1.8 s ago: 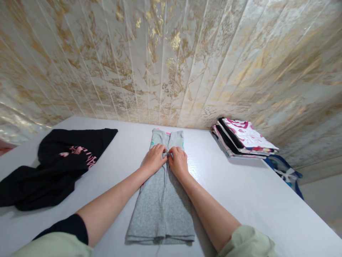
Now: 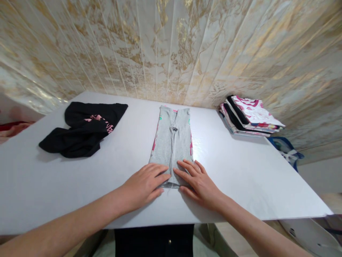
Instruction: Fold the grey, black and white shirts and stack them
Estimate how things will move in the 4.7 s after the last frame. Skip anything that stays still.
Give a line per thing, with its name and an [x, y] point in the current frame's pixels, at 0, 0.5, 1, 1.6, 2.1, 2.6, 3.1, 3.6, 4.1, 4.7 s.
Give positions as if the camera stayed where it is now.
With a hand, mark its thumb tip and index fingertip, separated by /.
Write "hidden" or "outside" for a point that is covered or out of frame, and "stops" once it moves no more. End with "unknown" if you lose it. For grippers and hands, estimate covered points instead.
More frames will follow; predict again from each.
left hand: [162, 188]/[170, 177] [165, 180]/[167, 181] [165, 187]/[166, 187] [153, 156]/[155, 157] [167, 145]/[170, 137] [170, 139]/[177, 132] [171, 146]/[178, 139] [173, 164]/[179, 151] [167, 195]/[177, 183] [172, 186]/[174, 189]
right hand: [182, 185]/[174, 171] [183, 180]/[180, 181] [180, 183]/[174, 180] [176, 168]/[177, 151] [169, 156]/[169, 142] [173, 153]/[171, 142] [182, 146]/[184, 136] [179, 164]/[179, 149] [183, 193]/[176, 174] [184, 187]/[181, 189]

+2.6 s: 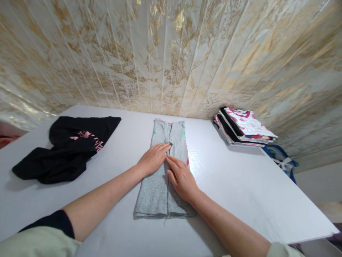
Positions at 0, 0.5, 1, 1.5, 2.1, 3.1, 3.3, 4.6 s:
grey shirt with pink print: [166, 168] [168, 169] [169, 163] [168, 166] [169, 167] [168, 169] [168, 166] [169, 189]
left hand: [165, 154]/[172, 147] [167, 162]/[174, 154] [169, 183]/[175, 168] [162, 225]/[173, 208] [167, 213]/[170, 217] [166, 219]/[170, 216] [160, 208]/[170, 210] unknown
right hand: [169, 171]/[166, 159] [179, 161]/[180, 150] [176, 183]/[175, 165] [180, 220]/[172, 197] [182, 214]/[178, 216] [184, 211]/[179, 212] [183, 211]/[177, 208] [181, 243]/[181, 244]

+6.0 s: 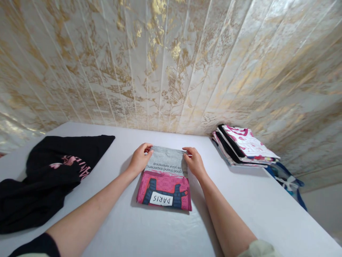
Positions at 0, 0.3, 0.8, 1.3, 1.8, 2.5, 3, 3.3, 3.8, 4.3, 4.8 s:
grey shirt with pink print: [166, 178] [167, 177] [166, 178] [167, 176] [167, 174] [167, 171] [166, 171] [168, 166] [172, 157] [169, 175] [167, 172]
left hand: [152, 152]/[153, 148] [153, 154]/[153, 150] [153, 155]/[152, 155] [153, 152]/[152, 155] [153, 150]/[152, 150] [151, 153]/[154, 152] [156, 152]/[153, 152] [161, 143]/[158, 143] [151, 164]/[157, 162] [160, 178]/[164, 175] [168, 191]/[171, 188]
right hand: [185, 155]/[182, 150] [185, 155]/[187, 153] [184, 157]/[184, 155] [186, 155]/[187, 157] [186, 154]/[186, 156] [187, 155]/[187, 153] [183, 157]/[186, 156] [185, 148]/[187, 149] [198, 168]/[191, 165] [188, 179]/[179, 175] [181, 190]/[175, 186]

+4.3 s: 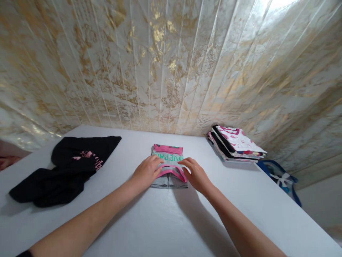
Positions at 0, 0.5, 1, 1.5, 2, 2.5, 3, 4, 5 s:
grey shirt with pink print: [168, 166] [167, 164] [160, 172] stops
left hand: [161, 167]/[164, 166] [168, 179]/[171, 176] [157, 171]/[156, 173] [166, 170]/[170, 165] [167, 166]/[170, 168] [172, 175]/[173, 168] [170, 183]/[172, 174] [170, 203]/[175, 187] [174, 205]/[176, 189]
right hand: [184, 169]/[177, 166] [179, 179]/[174, 176] [181, 180]/[177, 178] [188, 166]/[186, 162] [183, 173]/[184, 171] [185, 172]/[185, 171] [180, 181]/[177, 168] [178, 180]/[174, 175] [174, 151]/[173, 148]

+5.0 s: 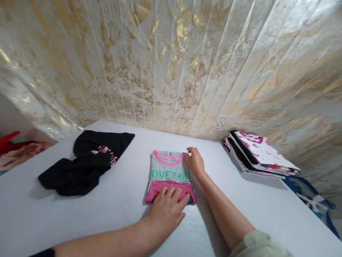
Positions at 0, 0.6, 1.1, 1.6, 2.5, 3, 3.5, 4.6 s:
left hand: [184, 214]/[188, 196] [183, 216]/[181, 205] [150, 156]/[151, 154] [155, 155]/[156, 153] [151, 159]/[154, 153] [153, 160]/[154, 156] [152, 179]/[154, 171] [150, 193]/[149, 186]
right hand: [187, 154]/[185, 150] [154, 154]/[154, 154] [156, 152]/[158, 155] [156, 152]/[156, 154] [159, 154]/[158, 152] [159, 156]/[160, 155] stops

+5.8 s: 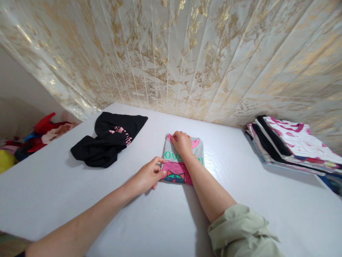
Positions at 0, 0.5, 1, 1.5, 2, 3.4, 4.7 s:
grey shirt with pink print: [182, 160] [182, 160] [182, 159] [186, 154] stops
left hand: [168, 171]/[166, 166] [170, 171]/[166, 164] [170, 167]/[164, 162] [172, 161]/[167, 159] [171, 159]/[164, 160] [172, 162]/[163, 165] [160, 155]/[163, 154]
right hand: [173, 137]/[173, 138] [173, 137]/[173, 138] [175, 135]/[175, 137] [182, 132]/[182, 133] [182, 132]/[182, 133] [178, 132]/[181, 133] [178, 132]/[180, 133]

